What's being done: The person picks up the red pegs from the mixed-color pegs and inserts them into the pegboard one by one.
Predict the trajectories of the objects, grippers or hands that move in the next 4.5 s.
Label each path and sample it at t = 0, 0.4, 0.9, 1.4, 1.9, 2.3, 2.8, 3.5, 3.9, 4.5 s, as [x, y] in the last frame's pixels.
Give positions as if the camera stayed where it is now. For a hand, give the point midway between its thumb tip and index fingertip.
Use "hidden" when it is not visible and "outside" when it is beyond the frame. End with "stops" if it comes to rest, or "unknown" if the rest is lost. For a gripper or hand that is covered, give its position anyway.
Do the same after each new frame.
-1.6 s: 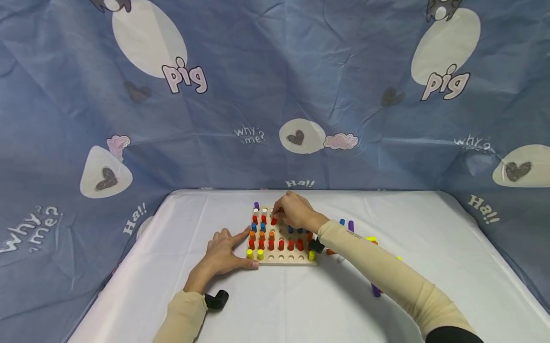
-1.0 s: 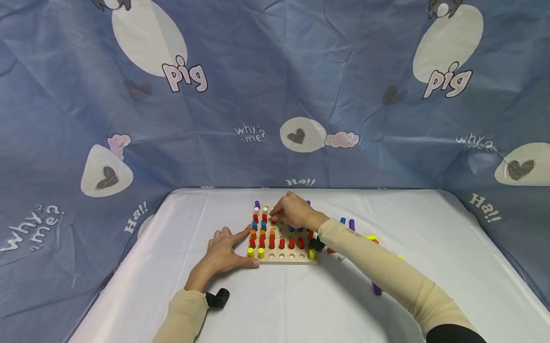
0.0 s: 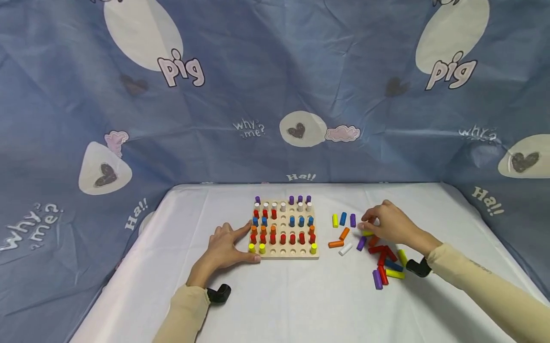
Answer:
red peg: [376, 250] [376, 250] [374, 250] [372, 243] [360, 223] [350, 218] [328, 209] [293, 208] [286, 216] [283, 214]
right hand: [355, 226] [369, 244] [364, 251] [365, 248] [352, 227] [344, 215] [325, 204] [288, 204] [282, 209] [279, 210]

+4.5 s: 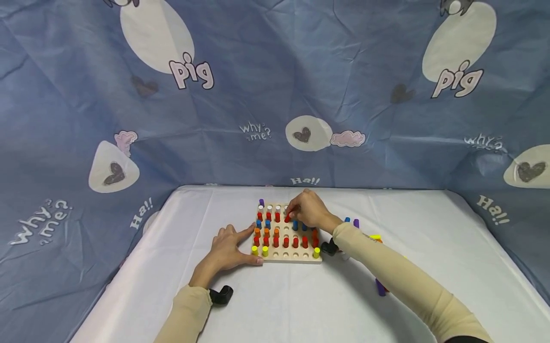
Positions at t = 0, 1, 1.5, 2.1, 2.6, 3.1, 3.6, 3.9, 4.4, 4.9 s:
red peg: [393, 261] [393, 261] [393, 261] [392, 259] [390, 257] [391, 257] [388, 246] [372, 239] [345, 219] [316, 213]
right hand: [283, 213] [300, 211] [357, 237] [383, 257] [381, 259] [381, 256] [373, 243] [365, 237] [343, 218] [313, 209]

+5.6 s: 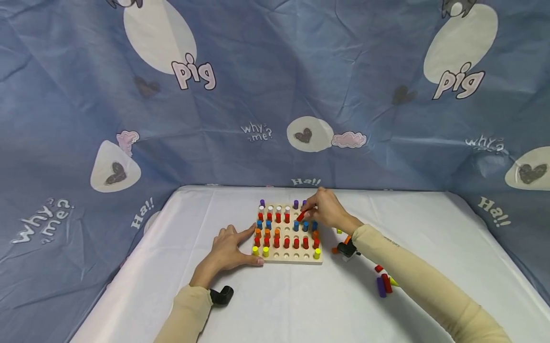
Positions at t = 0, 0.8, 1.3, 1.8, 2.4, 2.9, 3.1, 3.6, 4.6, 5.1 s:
red peg: [379, 269] [379, 269] [379, 269] [379, 269] [379, 269] [379, 269] [380, 266] [379, 265] [362, 238] [344, 222]
right hand: [297, 212] [292, 216] [288, 218] [295, 212] [349, 233] [366, 264] [367, 270] [367, 271] [352, 232] [337, 218]

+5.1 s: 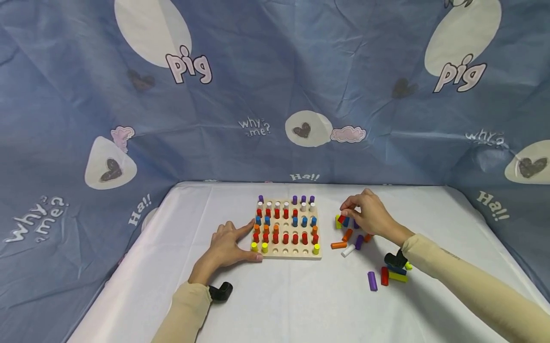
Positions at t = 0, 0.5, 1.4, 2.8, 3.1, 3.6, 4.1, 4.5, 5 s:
red peg: [343, 217] [324, 205] [305, 212] stops
right hand: [336, 213] [319, 202] [298, 207] [302, 210] [300, 211] [298, 212] [297, 213] [296, 213] [316, 212]

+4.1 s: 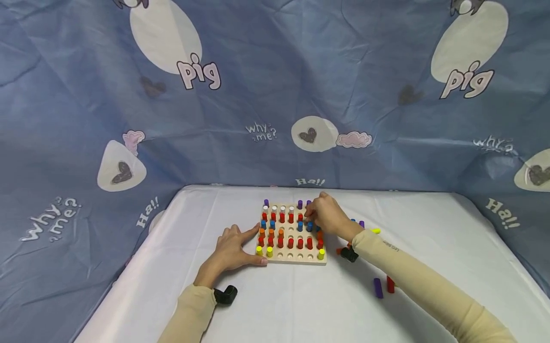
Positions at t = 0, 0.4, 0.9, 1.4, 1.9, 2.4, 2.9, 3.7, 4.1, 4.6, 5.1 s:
red peg: [390, 284] [390, 284] [390, 284] [390, 284] [390, 283] [388, 282] [389, 277] [373, 242] [355, 229] [331, 219] [321, 220]
right hand: [302, 217] [301, 218] [321, 217] [363, 258] [378, 278] [373, 276] [374, 270] [368, 238] [352, 225] [328, 215] [318, 216]

